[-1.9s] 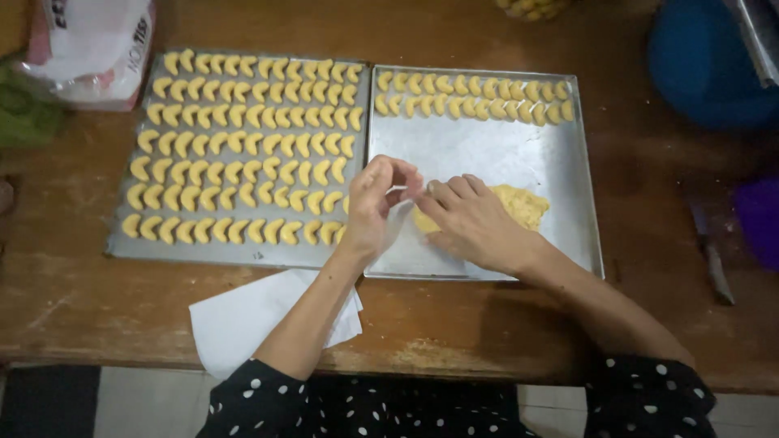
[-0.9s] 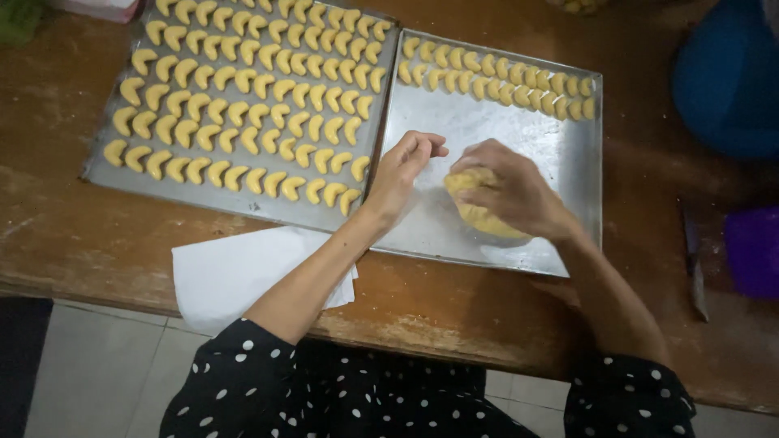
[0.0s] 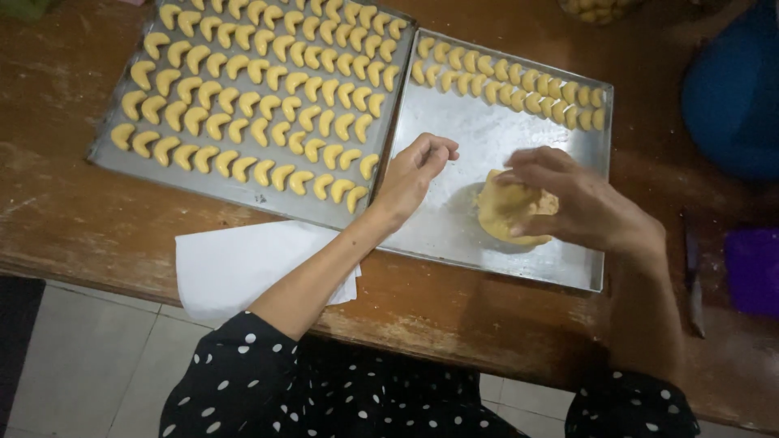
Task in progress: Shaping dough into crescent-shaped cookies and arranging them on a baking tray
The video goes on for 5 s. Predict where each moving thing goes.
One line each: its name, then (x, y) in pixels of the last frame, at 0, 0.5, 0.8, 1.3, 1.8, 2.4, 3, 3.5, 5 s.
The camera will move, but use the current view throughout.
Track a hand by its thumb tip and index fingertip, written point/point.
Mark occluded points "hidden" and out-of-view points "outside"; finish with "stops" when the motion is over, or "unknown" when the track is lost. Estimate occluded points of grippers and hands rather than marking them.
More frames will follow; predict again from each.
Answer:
large lump of yellow dough: (514, 211) (520, 209) (520, 207) (525, 208) (511, 203) (515, 191) (534, 172) (564, 166) (504, 216)
left hand: (446, 148)/(457, 154) (448, 153)/(458, 154) (457, 170)/(462, 160) (483, 191)/(500, 165) (468, 181)/(475, 153) (472, 187)/(478, 160) (468, 190)/(476, 161) (474, 186)/(478, 160) (502, 252)/(511, 192)
right hand: (515, 234)/(497, 184) (535, 200)/(527, 187) (550, 212)/(538, 167) (552, 208)/(545, 183) (495, 226)/(497, 169) (480, 241)/(530, 154) (546, 181)/(568, 128) (580, 163)/(578, 136) unknown

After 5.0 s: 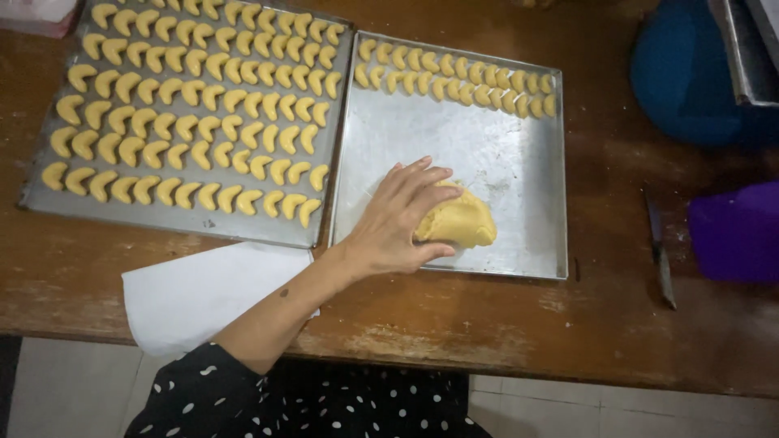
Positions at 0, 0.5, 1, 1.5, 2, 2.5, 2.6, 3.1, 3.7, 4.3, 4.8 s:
large lump of yellow dough: (454, 218) (452, 215) (450, 194) (407, 161) stops
kitchen knife: (658, 248) (658, 248) (658, 248) (658, 248) (658, 248) (656, 241) (654, 237) (511, 219) (481, 213) (494, 253) (492, 254)
left hand: (457, 254)/(458, 193) (445, 251)/(488, 211) (453, 222)/(455, 168) (410, 169)/(389, 119) (408, 165)/(387, 120) stops

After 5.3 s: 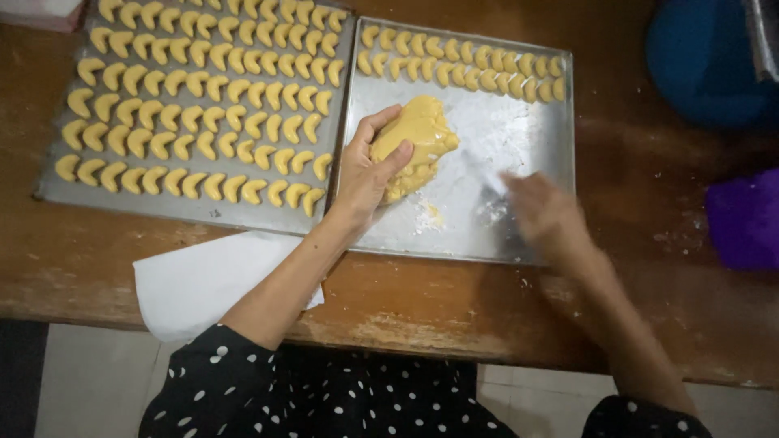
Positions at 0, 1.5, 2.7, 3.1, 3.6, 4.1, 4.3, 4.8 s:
large lump of yellow dough: (413, 145) (434, 160) (446, 147) (439, 216) (429, 170) (441, 186) (453, 190) (455, 189)
kitchen knife: (505, 190) (641, 190) (674, 235) stops
left hand: (414, 142)/(397, 104) (436, 176)/(406, 113) (367, 130)/(384, 108) (382, 132)/(409, 123) (386, 135)/(421, 135) (427, 163)/(435, 149) (436, 185)/(437, 169) (460, 184)/(473, 144)
right hand: (494, 216)/(482, 211) (639, 216)/(637, 184) (454, 158)/(462, 116) (449, 217)/(449, 186) (437, 204)/(433, 144) (456, 206)/(452, 144) (473, 207)/(466, 163) (465, 194)/(461, 175)

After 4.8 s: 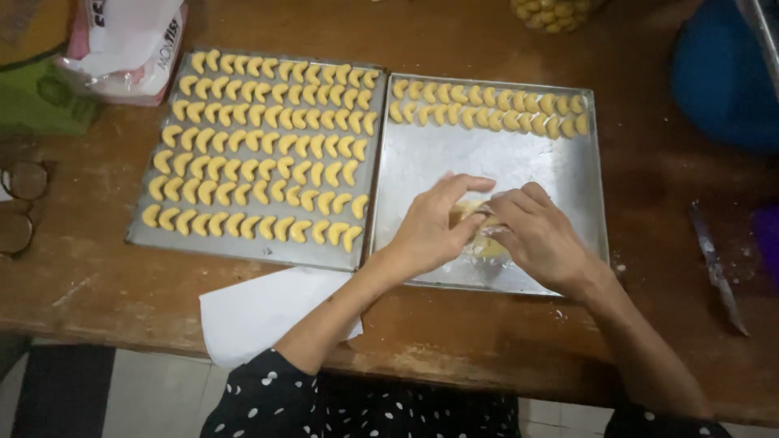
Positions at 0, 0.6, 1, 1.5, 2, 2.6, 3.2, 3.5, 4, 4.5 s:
large lump of yellow dough: (478, 230) (487, 230) (487, 231) (488, 229) (459, 206) stops
small dough piece (crescent cookie): hidden hidden hidden hidden (489, 223) (469, 210) (484, 223) (488, 224) (487, 230) hidden
left hand: (483, 224)/(493, 188) (480, 229)/(486, 200) (478, 227)/(486, 207) (477, 221)/(484, 206) (483, 219)/(486, 204) (480, 216)/(480, 188) (478, 218)/(485, 197) (489, 228)/(501, 209) (488, 230)/(502, 219) (490, 242)/(500, 237)
right hand: (489, 232)/(485, 214) (496, 233)/(494, 221) (504, 233)/(499, 224) (517, 240)/(517, 219) (493, 238)/(499, 216) (510, 214)/(518, 211) (487, 230)/(498, 222) (486, 233)/(497, 221) (481, 237)/(489, 217) (479, 244)/(488, 234)

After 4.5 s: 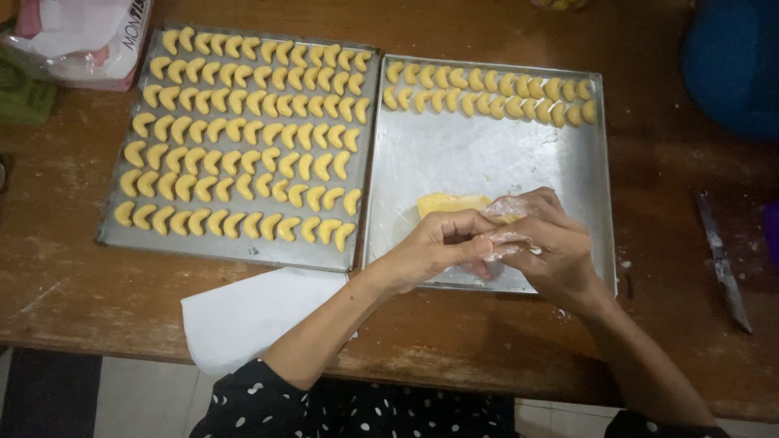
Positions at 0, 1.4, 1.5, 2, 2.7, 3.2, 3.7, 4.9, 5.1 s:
small dough piece (crescent cookie): hidden (474, 211) (473, 214) (484, 234) (434, 237) (427, 240) (421, 244) (454, 246) (486, 228)
left hand: (495, 245)/(505, 239) (465, 209)/(478, 196) (470, 214)/(481, 198) (489, 228)/(500, 222) (399, 169)/(476, 156) (390, 171)/(467, 157) (386, 169)/(466, 155) (435, 192)/(489, 177) (473, 216)/(489, 211)
right hand: (483, 247)/(493, 236) (497, 223)/(499, 220) (506, 222)/(510, 215) (483, 247)/(495, 223) (433, 301)/(426, 226) (433, 309)/(415, 237) (424, 317)/(412, 244) (457, 256)/(465, 239) (486, 236)/(495, 219)

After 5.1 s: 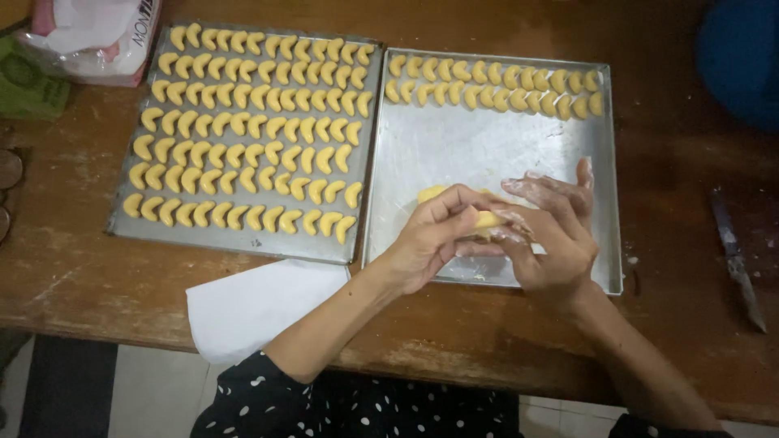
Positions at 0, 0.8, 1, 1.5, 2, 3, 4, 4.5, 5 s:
large lump of yellow dough: (459, 197) (459, 197) (459, 197) (459, 197) (459, 197) (459, 197) (481, 224) (494, 221) (500, 220)
small dough piece (crescent cookie): (486, 220) (491, 214) (493, 216) (493, 214) (448, 135) (385, 118) stops
left hand: (473, 208)/(490, 203) (486, 216)/(490, 215) (490, 220)/(498, 199) (484, 214)/(496, 211) (493, 232)/(512, 217) (496, 240)/(514, 227) (459, 194)/(470, 199) (468, 199)/(478, 197) (472, 203)/(478, 188)
right hand: (485, 228)/(495, 210) (488, 225)/(497, 205) (488, 225)/(499, 203) (489, 222)/(500, 205) (455, 140)/(456, 119) (396, 117)/(390, 111) (503, 237)/(502, 203) (506, 235)/(505, 196) (520, 213)/(521, 195)

